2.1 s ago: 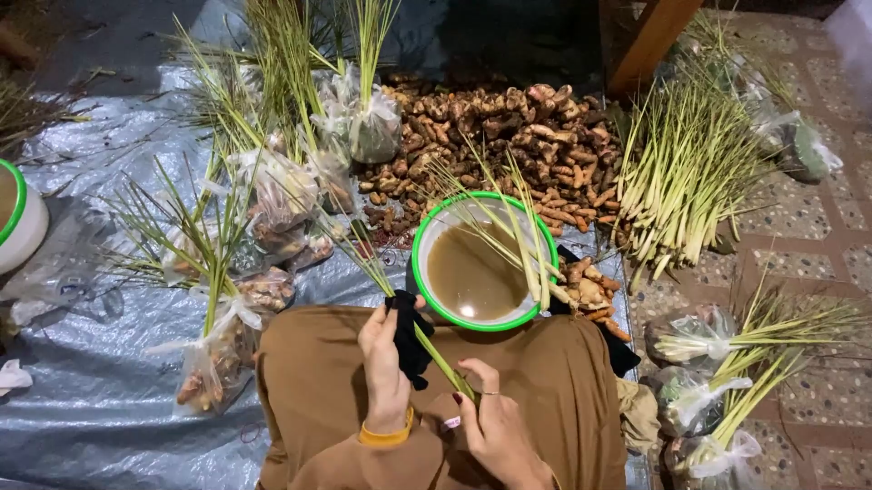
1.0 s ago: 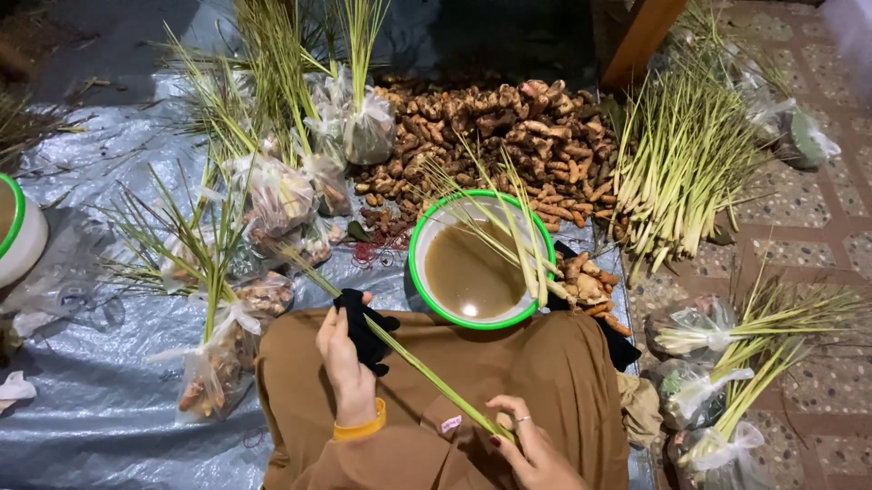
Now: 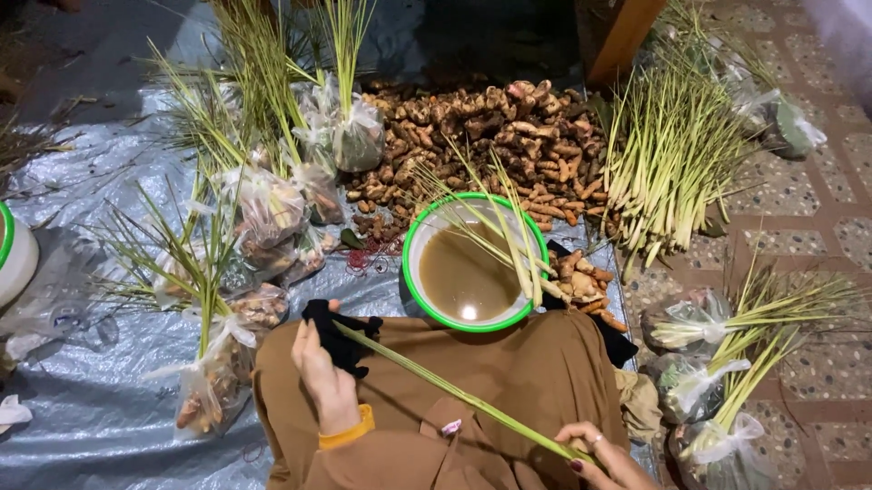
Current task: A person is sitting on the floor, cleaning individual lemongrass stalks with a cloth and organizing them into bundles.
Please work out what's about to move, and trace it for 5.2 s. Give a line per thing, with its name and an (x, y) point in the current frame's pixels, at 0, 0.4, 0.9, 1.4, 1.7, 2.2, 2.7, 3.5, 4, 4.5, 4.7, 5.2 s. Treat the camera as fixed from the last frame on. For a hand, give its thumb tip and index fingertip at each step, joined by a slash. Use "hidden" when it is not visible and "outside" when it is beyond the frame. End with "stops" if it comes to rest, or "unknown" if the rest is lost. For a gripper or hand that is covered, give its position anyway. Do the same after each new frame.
lemongrass stalk with brownish base: (436, 380) (555, 301) (500, 230) (502, 238) (507, 252) stops
lemongrass stalk with pale base: hidden hidden hidden hidden hidden hidden hidden (691, 179) (755, 86) (728, 65) (615, 123) (492, 172)
black cloth: (341, 338) (323, 336) (430, 367) (446, 374) (446, 377) (447, 379) (444, 378) (445, 379) (446, 382) (445, 394) (433, 384) (468, 389)
left hand: (316, 318)/(327, 304) (294, 319)/(306, 303) (410, 339)/(433, 327) (427, 348)/(449, 342) (425, 350)/(447, 348) (429, 354)/(445, 356) (426, 354)/(437, 356) (428, 355)/(443, 356) (429, 356)/(445, 356) (439, 368)/(440, 366) (432, 361)/(441, 357) (465, 334)/(498, 337)
right hand: (576, 458)/(562, 439) (621, 393)/(615, 371) (538, 268)/(536, 258) (555, 273)/(549, 265) (602, 264)/(601, 251) (624, 273)/(624, 273) (668, 220)/(668, 214) (688, 233)/(694, 220) (804, 120)/(804, 105) (771, 208)/(762, 189) (652, 273)/(636, 252) (534, 369)/(524, 346)

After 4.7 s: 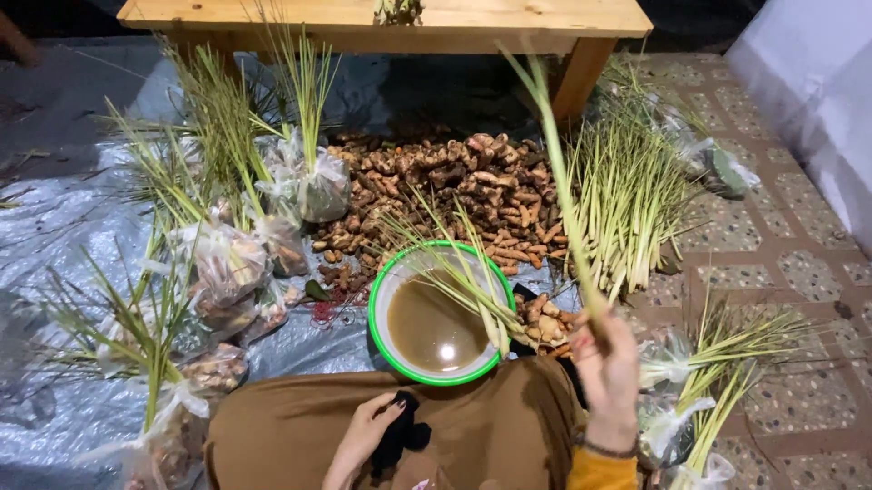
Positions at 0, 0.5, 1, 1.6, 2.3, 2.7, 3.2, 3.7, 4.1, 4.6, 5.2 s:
lemongrass stalk with pale base: (559, 170) (445, 219) (289, 319) (274, 400) outside outside outside outside (325, 481) (328, 477) (334, 465)
black cloth: (401, 433) (430, 444) (430, 444) (511, 422) (505, 415) (523, 414) (517, 427) (517, 431) (512, 421) (511, 427) (514, 435)
left hand: (399, 408)/(408, 403) (424, 385)/(459, 385) (410, 390)/(426, 401) (429, 406)/(439, 401) (480, 445)/(466, 444) (489, 447)/(478, 441) (485, 433)/(474, 434) (479, 430)/(471, 430) (468, 419)/(463, 419) (473, 421)/(465, 423) (477, 422)/(467, 424)
right hand: (603, 311)/(588, 291) (495, 418)/(485, 393) (454, 445)/(435, 413) (555, 421)/(542, 415) (525, 442)/(523, 441) (511, 417)/(552, 365) (544, 402)/(543, 381) (544, 395)/(548, 383) (518, 397)/(529, 385) (528, 399)/(538, 391) (551, 401)/(555, 388)

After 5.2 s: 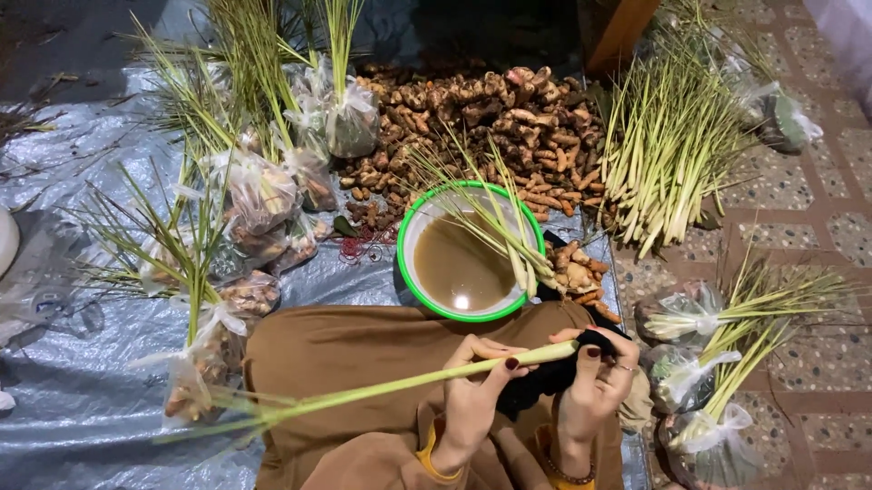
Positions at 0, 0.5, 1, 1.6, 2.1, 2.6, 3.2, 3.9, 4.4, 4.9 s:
lemongrass stalk with pale base: (375, 389) (376, 368) (368, 342) (373, 391) (400, 442) (402, 438) (400, 407) (412, 426) (423, 442) (414, 444)
black cloth: (552, 373) (553, 371) (543, 369) (546, 363) (567, 368) (562, 372) (550, 361) (560, 368) (579, 377) (582, 382)
left hand: (513, 360)/(503, 362) (508, 356)/(499, 356) (495, 346)/(492, 343) (512, 359)/(515, 353) (531, 386)/(529, 372) (526, 384)/(525, 376) (509, 363)/(523, 356) (518, 387)/(529, 369) (524, 402)/(534, 386) (530, 403)/(540, 387)
right hand: (591, 344)/(595, 333) (589, 344)/(593, 335) (573, 343)/(581, 335) (573, 345)/(578, 331) (600, 343)/(619, 342) (590, 338)/(604, 337) (581, 358)/(594, 348) (585, 360)/(601, 353) (587, 372)/(615, 366) (607, 364)/(625, 368)

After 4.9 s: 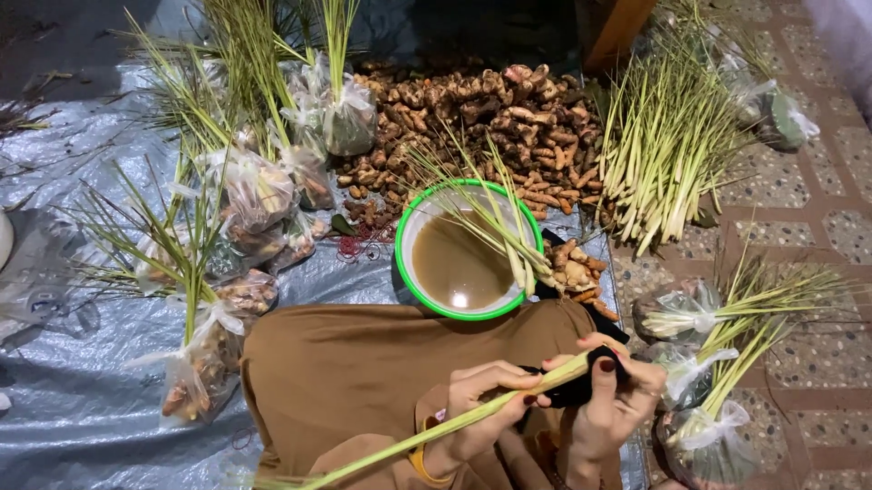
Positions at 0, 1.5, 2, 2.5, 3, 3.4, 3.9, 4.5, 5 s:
lemongrass stalk with pale base: (411, 442) (394, 402) (387, 391) (349, 303) (421, 164) (587, 167) (670, 213) (665, 224) (686, 241)
black cloth: (579, 380) (546, 368) (550, 377) (530, 378) (538, 352) (538, 362) (533, 351) (499, 349) (504, 334)
left hand: (528, 401)/(538, 385) (500, 359)/(501, 356) (498, 362)/(500, 362) (491, 350)/(494, 321) (476, 342)/(489, 335) (502, 352)/(514, 341) (515, 367)/(512, 344) (504, 365)/(494, 350) (524, 381)/(515, 364)
right hand: (604, 361)/(622, 366) (570, 336)/(591, 346) (593, 343)/(602, 346) (555, 341)/(561, 342) (541, 341)/(549, 335) (556, 341)/(570, 338) (550, 357)/(550, 360) (524, 355)/(530, 333) (546, 363)/(541, 338)

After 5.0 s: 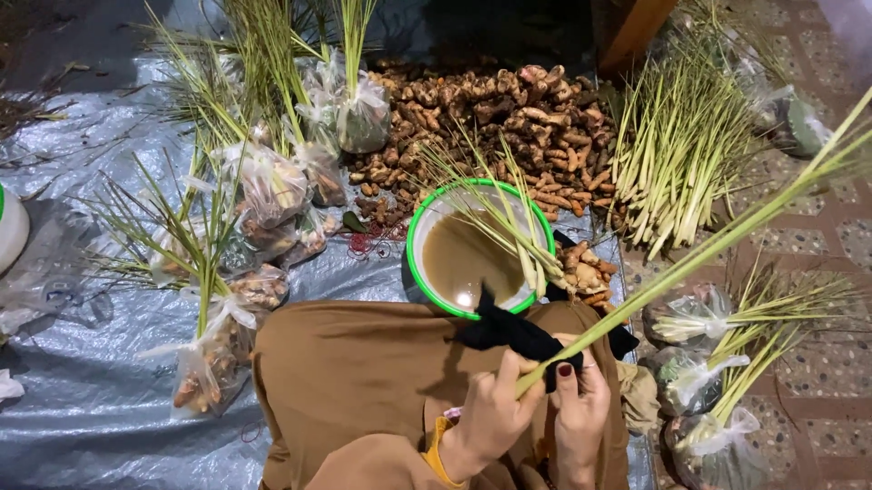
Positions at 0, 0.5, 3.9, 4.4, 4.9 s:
lemongrass stalk with pale base: (708, 249) (709, 238) (610, 351) (607, 367) (431, 336)
black cloth: (518, 336) (520, 357) (599, 327) (622, 332) (702, 369)
right hand: (560, 367)/(555, 342) (564, 367)/(551, 349) (643, 330)/(631, 324) (672, 338)/(657, 333) (758, 395)/(746, 377)

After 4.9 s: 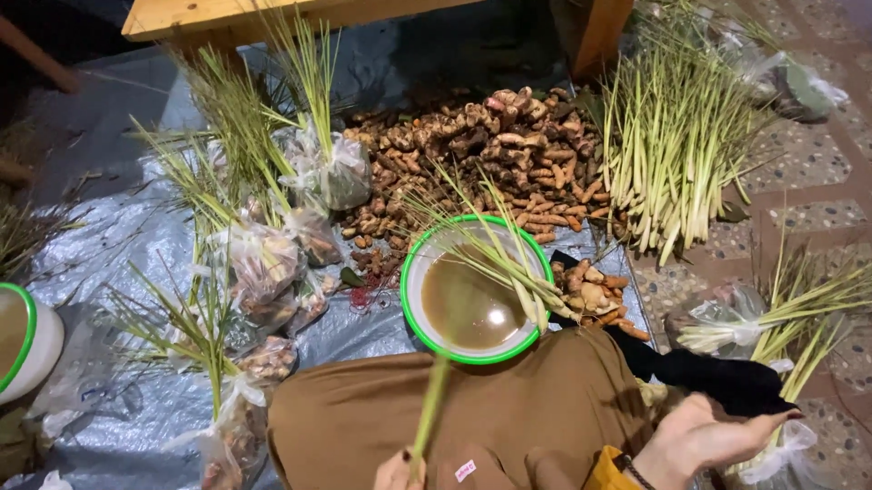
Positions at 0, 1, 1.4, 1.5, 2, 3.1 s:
lemongrass stalk with pale base: (439, 374) (519, 329) (540, 370) (541, 371) (523, 335) (511, 329)
black cloth: (715, 380) (520, 363) (510, 380) (506, 383) (520, 370) (487, 380)
left hand: (403, 446)/(421, 464) (477, 434)/(493, 443) (481, 463)/(495, 473) (482, 462)/(496, 474) (478, 447)/(494, 460) (485, 435)/(498, 446)
right hand: (784, 403)/(766, 384) (534, 375)/(524, 357) (549, 364)/(520, 345) (546, 375)/(515, 342) (557, 374)/(532, 350) (507, 373)/(487, 348)

